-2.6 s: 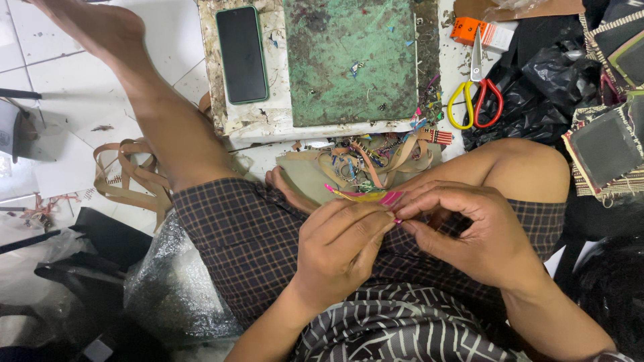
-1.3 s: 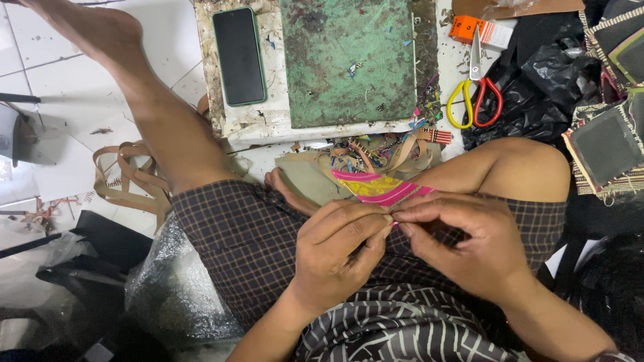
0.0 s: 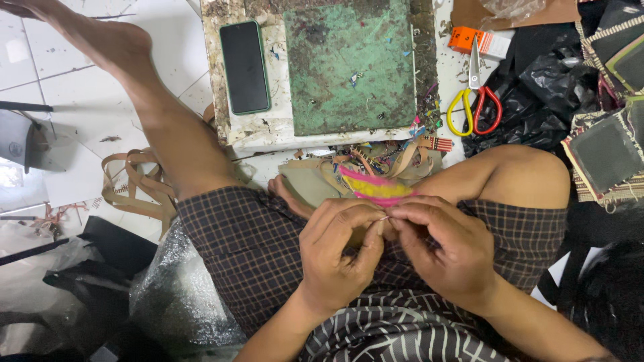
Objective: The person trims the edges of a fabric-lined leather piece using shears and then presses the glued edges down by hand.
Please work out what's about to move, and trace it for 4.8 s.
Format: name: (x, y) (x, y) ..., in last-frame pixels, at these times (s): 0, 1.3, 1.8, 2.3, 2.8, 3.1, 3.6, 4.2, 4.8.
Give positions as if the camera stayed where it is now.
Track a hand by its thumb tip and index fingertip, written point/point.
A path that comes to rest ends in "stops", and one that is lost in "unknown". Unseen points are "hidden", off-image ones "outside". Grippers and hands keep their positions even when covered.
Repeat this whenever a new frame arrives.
pink and yellow fabric-lined leather piece: (378, 191) (378, 238) (373, 237) (408, 255) (394, 217) (402, 245) (428, 310) (440, 301) (426, 268)
left hand: (380, 220)/(381, 217) (382, 211)/(380, 201) (379, 214)/(381, 212) (351, 239)/(359, 243) (338, 188)/(355, 181) (358, 219)/(360, 211) (360, 301)/(369, 291) (416, 313)/(410, 271) (404, 241)/(407, 234)
right hand: (398, 218)/(393, 212) (401, 212)/(395, 202) (397, 224)/(388, 206) (410, 242)/(387, 203) (411, 222)/(441, 174) (418, 246)/(448, 194) (450, 318)/(461, 256) (449, 294)/(452, 264) (429, 256)/(427, 240)

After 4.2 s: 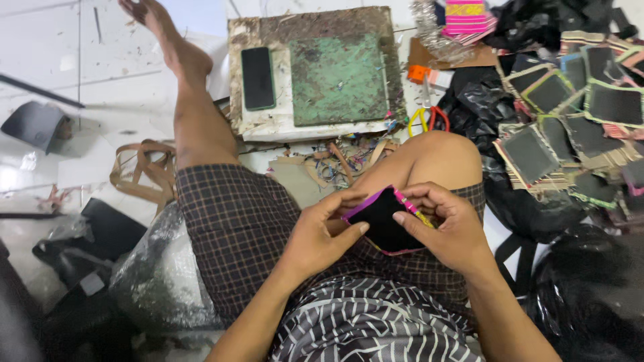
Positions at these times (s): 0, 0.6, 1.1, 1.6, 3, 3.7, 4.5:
pink and yellow fabric-lined leather piece: (388, 220) (380, 202) (344, 181) (311, 157) (325, 149) (331, 149) (323, 164)
left hand: (368, 224)/(365, 193) (363, 182)/(366, 179) (332, 160)/(332, 157) (313, 167)/(317, 164) (316, 167)/(320, 167) (317, 166)/(321, 167) (314, 160)/(318, 160)
right hand: (396, 218)/(399, 194) (382, 191)/(380, 179) (342, 168)/(340, 158) (322, 166)/(319, 165) (328, 169)/(325, 166) (333, 171)/(329, 169) (332, 165)/(330, 158)

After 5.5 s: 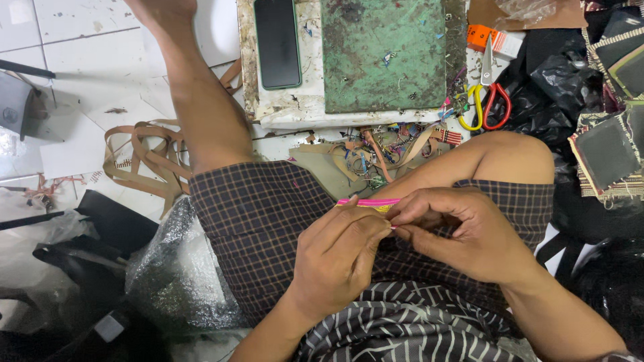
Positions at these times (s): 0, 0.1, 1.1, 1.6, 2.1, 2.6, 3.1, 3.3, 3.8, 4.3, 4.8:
pink and yellow fabric-lined leather piece: (378, 209) (377, 210) (381, 216) (377, 212) (377, 206) (377, 189) (389, 195) (389, 206) (400, 210) (398, 201) (393, 203)
left hand: (380, 225)/(385, 230) (377, 225)/(385, 230) (383, 219)/(379, 212) (380, 206)/(377, 203) (370, 197)/(377, 197) (338, 168)/(341, 159) (388, 211)/(390, 177) (381, 192)/(382, 176) (378, 189)/(381, 183) (370, 183)/(370, 178) (366, 202)/(384, 198)
right hand: (402, 234)/(394, 229) (403, 233)/(394, 229) (401, 216)/(404, 203) (387, 209)/(399, 185) (388, 194)/(401, 171) (410, 183)/(418, 146) (400, 197)/(402, 154) (399, 202)/(401, 159) (406, 198)/(401, 165) (402, 191)/(400, 170) (406, 198)/(393, 199)

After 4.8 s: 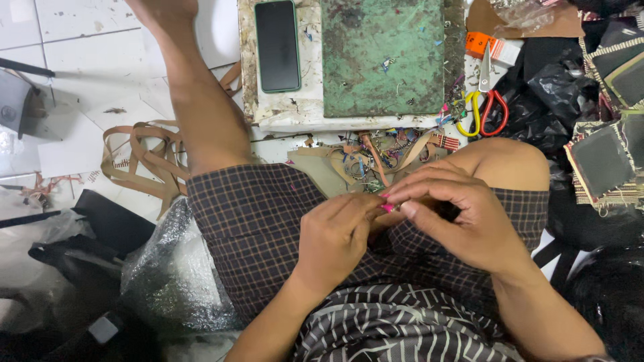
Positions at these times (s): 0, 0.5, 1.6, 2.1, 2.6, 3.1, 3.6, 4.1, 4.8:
pink and yellow fabric-lined leather piece: (389, 209) (389, 220) (384, 214) (391, 219) (396, 222) (396, 219) (393, 222) (376, 221) (392, 207)
left hand: (362, 207)/(380, 204) (377, 218)/(385, 216) (391, 220)/(396, 218) (392, 214)/(396, 212) (392, 214)/(399, 213) (397, 221)/(403, 218) (400, 218)/(400, 213) (386, 211)/(387, 208) (375, 194)/(374, 186)
right hand: (402, 204)/(389, 205) (397, 218)/(397, 216) (404, 222)/(401, 222) (403, 221)/(403, 203) (409, 222)/(406, 218) (409, 224)/(408, 224) (406, 219)/(405, 217) (398, 212)/(397, 206) (411, 192)/(401, 191)

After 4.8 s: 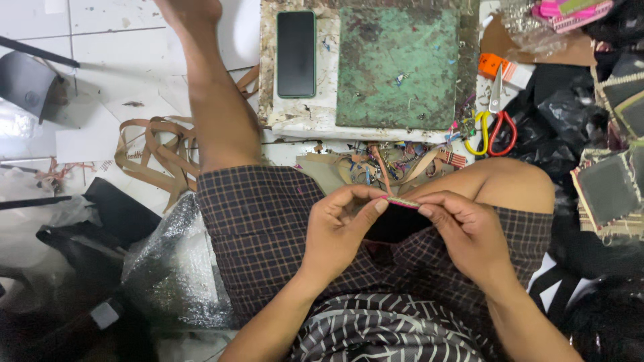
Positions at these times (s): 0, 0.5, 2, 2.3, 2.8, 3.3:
pink and yellow fabric-lined leather piece: (396, 218) (398, 211) (383, 189) (486, 33) outside outside
left hand: (384, 203)/(383, 195) (370, 197)/(374, 192) (317, 169)/(361, 178) (323, 198)/(329, 159) (236, 246)/(221, 215) (245, 275)/(192, 240)
right hand: (419, 204)/(408, 202) (421, 199)/(409, 192) (409, 222)/(411, 197) (517, 105)/(529, 83) (424, 120)/(417, 107) (555, 197)/(542, 183)

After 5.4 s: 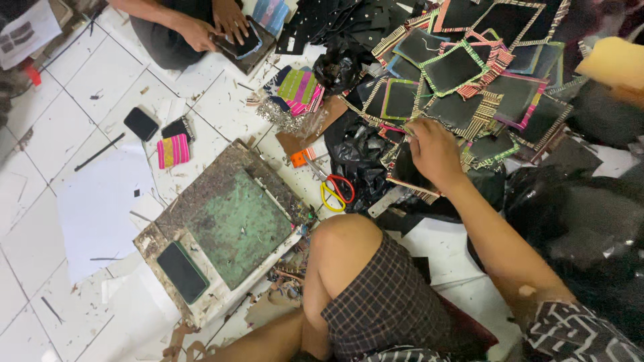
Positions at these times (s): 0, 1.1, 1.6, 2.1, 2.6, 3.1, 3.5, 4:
green-edged black leather piece: (401, 100) (403, 95) (428, 71) (338, 139) (257, 298) (196, 352) (140, 351) (172, 302)
right hand: (409, 139)/(407, 126) (396, 84)/(395, 85) (423, 55)/(419, 53) (354, 94)/(361, 85) (262, 277)/(259, 258) (216, 349)/(226, 332) (336, 189)/(340, 172) (329, 188)/(333, 169)

